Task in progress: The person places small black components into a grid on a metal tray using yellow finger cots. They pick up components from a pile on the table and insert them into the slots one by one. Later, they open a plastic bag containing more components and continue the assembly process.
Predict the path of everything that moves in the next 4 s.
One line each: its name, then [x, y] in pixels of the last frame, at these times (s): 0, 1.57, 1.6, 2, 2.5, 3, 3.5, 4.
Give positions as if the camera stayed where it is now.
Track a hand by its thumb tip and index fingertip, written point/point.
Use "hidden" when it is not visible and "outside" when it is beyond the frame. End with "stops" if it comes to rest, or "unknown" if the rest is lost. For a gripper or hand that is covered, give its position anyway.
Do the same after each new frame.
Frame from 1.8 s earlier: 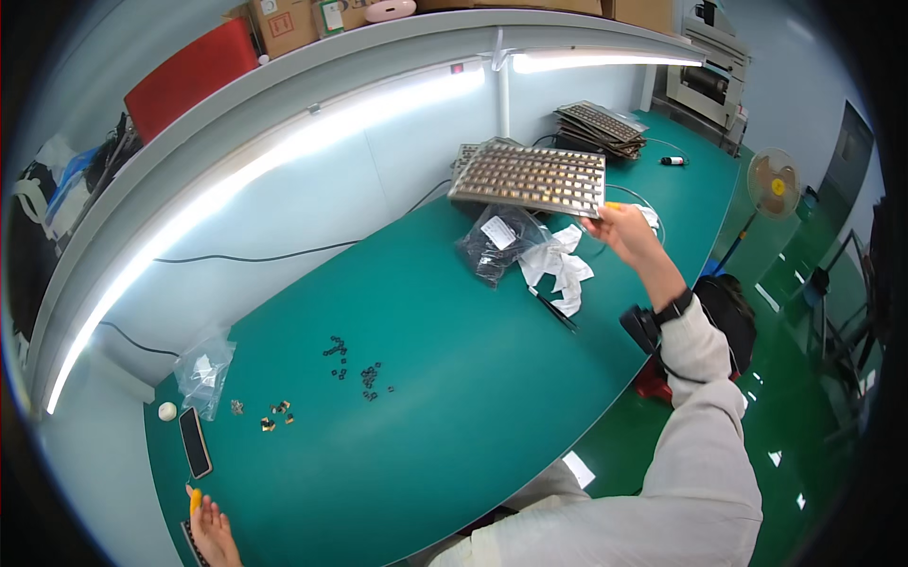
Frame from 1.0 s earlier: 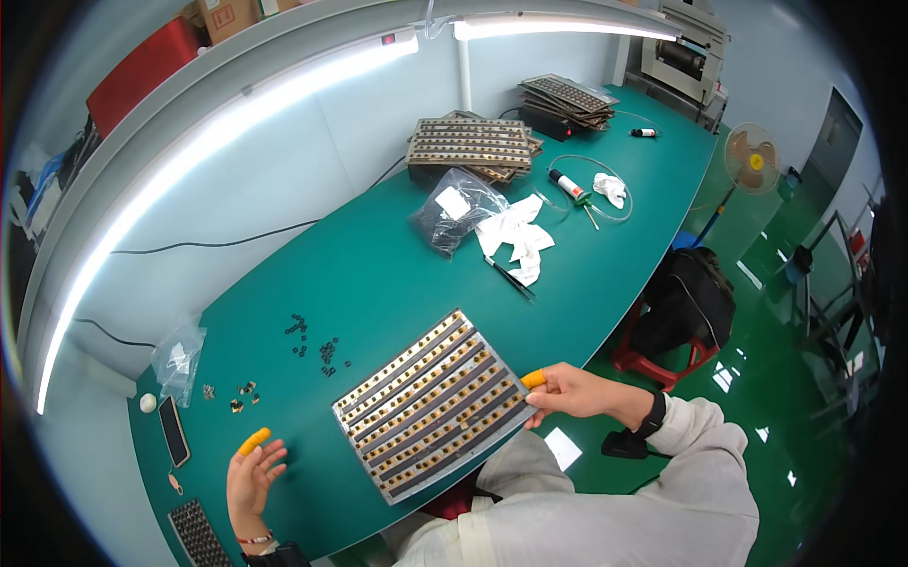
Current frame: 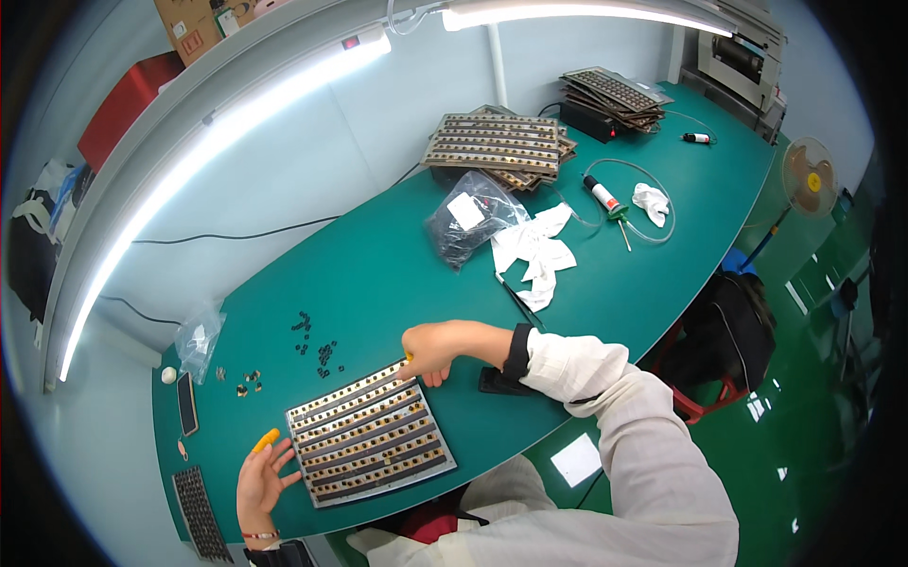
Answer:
left hand: [266, 445]/[276, 434] [325, 390]/[320, 379] [329, 390]/[322, 379] [336, 376]/[329, 374] [319, 386]/[314, 382] [316, 386]/[312, 383] [278, 424]/[274, 419] [290, 424]/[288, 417]
right hand: [399, 375]/[431, 377] [370, 354]/[373, 338] [372, 355]/[374, 339] [370, 362]/[370, 349] [363, 362]/[361, 361] [364, 366]/[367, 360] [367, 354]/[370, 346] [420, 355]/[418, 346]

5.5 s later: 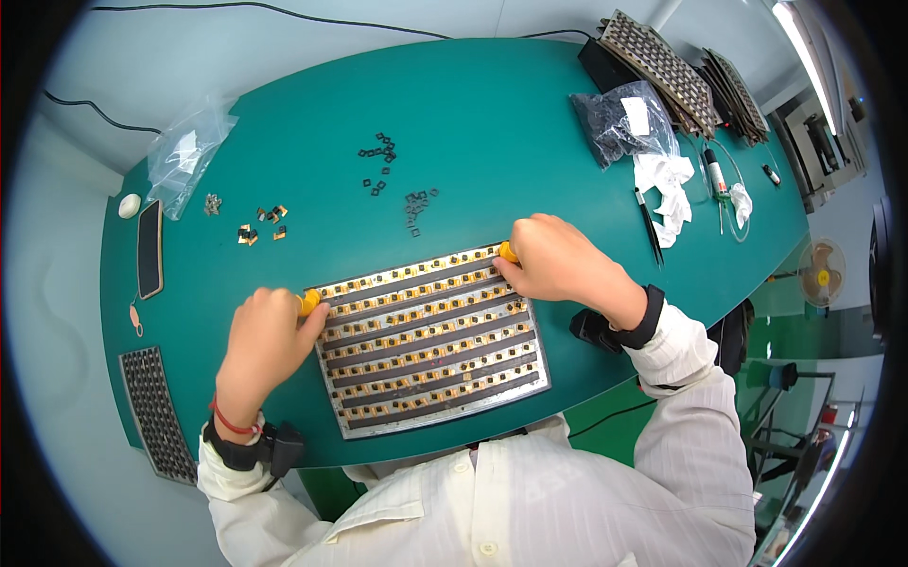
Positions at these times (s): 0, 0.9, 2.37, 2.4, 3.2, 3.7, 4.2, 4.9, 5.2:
left hand: [321, 311]/[289, 327] [378, 239]/[364, 246] [323, 286]/[318, 276] [320, 289]/[315, 279] [344, 309]/[317, 331] [357, 268]/[331, 269] [397, 217]/[389, 210] [369, 237]/[362, 229] [328, 268]/[320, 259]
right hand: [507, 261]/[532, 264] [434, 222]/[433, 217] [445, 230]/[443, 221] [447, 229]/[446, 220] [501, 250]/[507, 243] [495, 266]/[522, 270] [442, 203]/[438, 192] [448, 223]/[445, 212] [442, 226]/[443, 214]

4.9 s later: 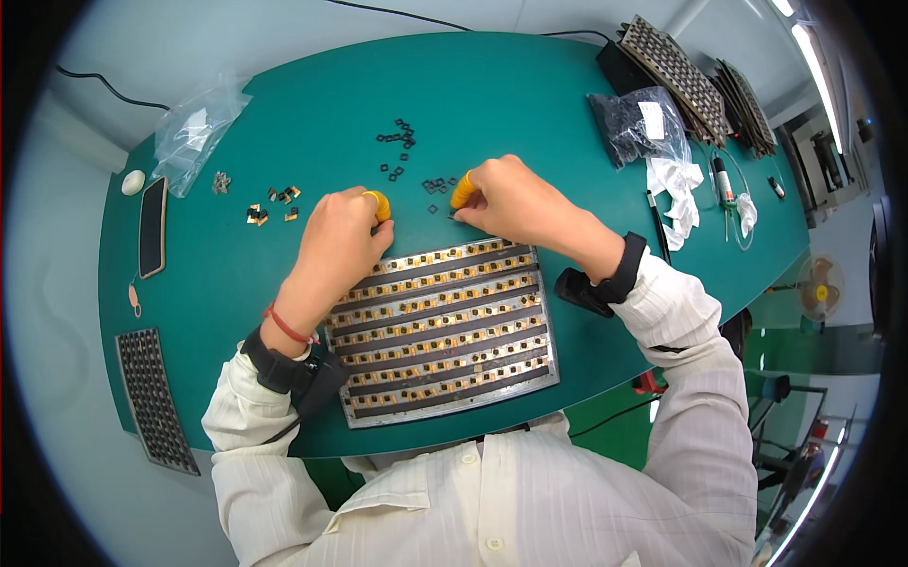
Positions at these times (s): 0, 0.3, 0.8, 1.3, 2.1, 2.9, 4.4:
left hand: [384, 223]/[377, 215] [341, 251]/[333, 242] [359, 279]/[335, 286] [367, 292]/[328, 308] [411, 223]/[396, 218] [393, 219]/[384, 211] [396, 255]/[363, 251]
right hand: [465, 213]/[462, 202] [458, 216]/[460, 204] [505, 239]/[507, 231] [496, 264]/[519, 266] [455, 194]/[461, 180] [443, 216]/[447, 204] [472, 268]/[505, 272]

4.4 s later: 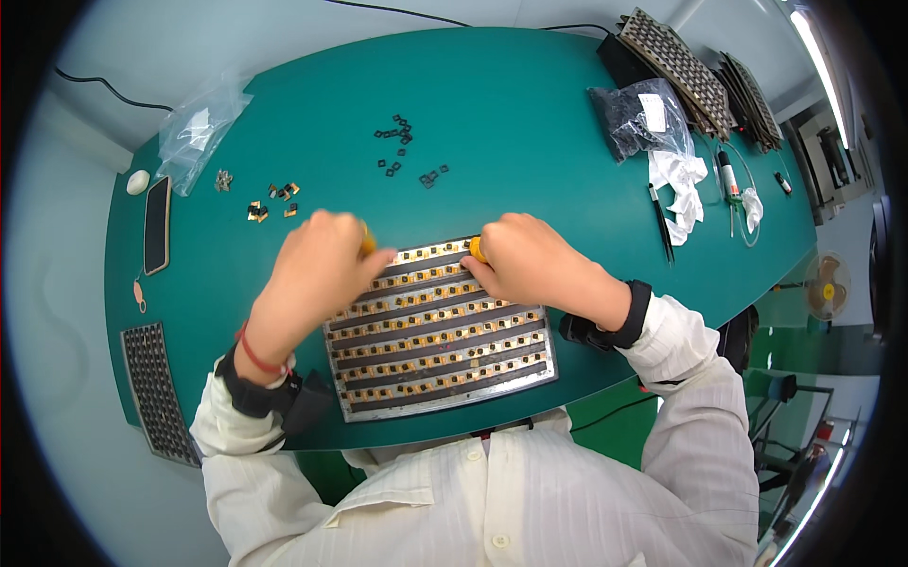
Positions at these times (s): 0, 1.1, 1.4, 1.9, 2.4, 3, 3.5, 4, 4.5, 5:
left hand: [393, 250]/[360, 247] [397, 219]/[388, 200] [398, 216]/[389, 208] [372, 267]/[369, 259] [396, 285]/[361, 304] [419, 191]/[405, 173] [387, 202]/[372, 203] [398, 209]/[389, 203] [375, 236]/[369, 225] [402, 276]/[376, 278]
right hand: [470, 262]/[503, 266] [467, 196]/[463, 186] [448, 207]/[446, 195] [457, 211]/[459, 200] [474, 247]/[482, 239] [457, 259]/[482, 260] [438, 179]/[441, 165] [451, 194]/[449, 181] [445, 208]/[447, 196] [459, 248]/[460, 237]

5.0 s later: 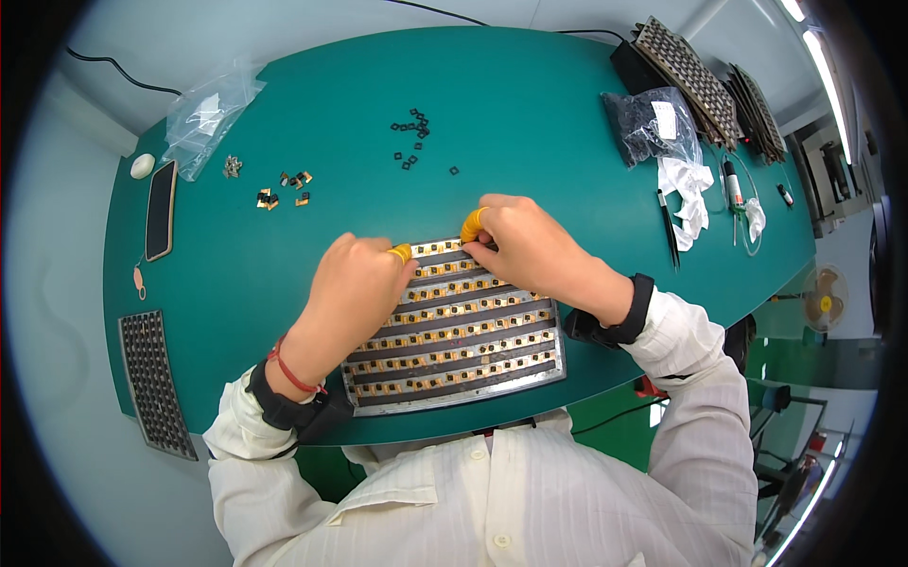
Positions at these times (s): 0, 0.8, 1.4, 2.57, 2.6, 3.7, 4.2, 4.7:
bunch of small black components: [411, 133] [411, 133] [441, 185] stops
left hand: [415, 269]/[388, 271] [406, 171]/[394, 145] [429, 195]/[434, 172] [372, 202]/[365, 190] [371, 205]/[366, 190] [409, 248]/[402, 237] [431, 278]/[393, 285] [428, 227]/[408, 217]
right hand: [472, 244]/[474, 234] [458, 262]/[488, 265] [498, 179]/[499, 171] [479, 202]/[481, 189] [478, 204]/[480, 190] [471, 207]/[475, 197] [455, 244]/[463, 235] [448, 272]/[478, 263]

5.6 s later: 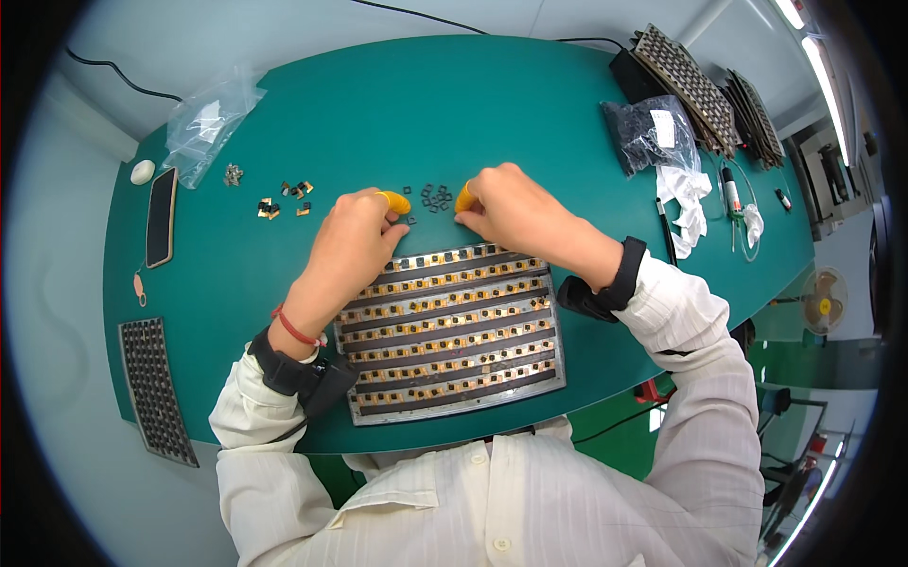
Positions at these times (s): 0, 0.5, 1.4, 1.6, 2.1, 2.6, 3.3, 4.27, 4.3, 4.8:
left hand: [401, 226]/[394, 210] [406, 222]/[395, 213] [448, 276]/[416, 275] [455, 285]/[412, 293] [446, 275]/[408, 280] [437, 218]/[417, 215] [416, 220]/[404, 219] [373, 261]/[364, 249] [364, 268]/[356, 256] [337, 298]/[324, 293]
right hand: [468, 217]/[469, 206] [467, 221]/[476, 210] [537, 253]/[537, 239] [539, 267]/[540, 255] [526, 280]/[555, 286] [491, 220]/[496, 205] [469, 217]/[470, 207] [459, 219]/[460, 207] [460, 220]/[460, 207] [540, 257]/[542, 245]

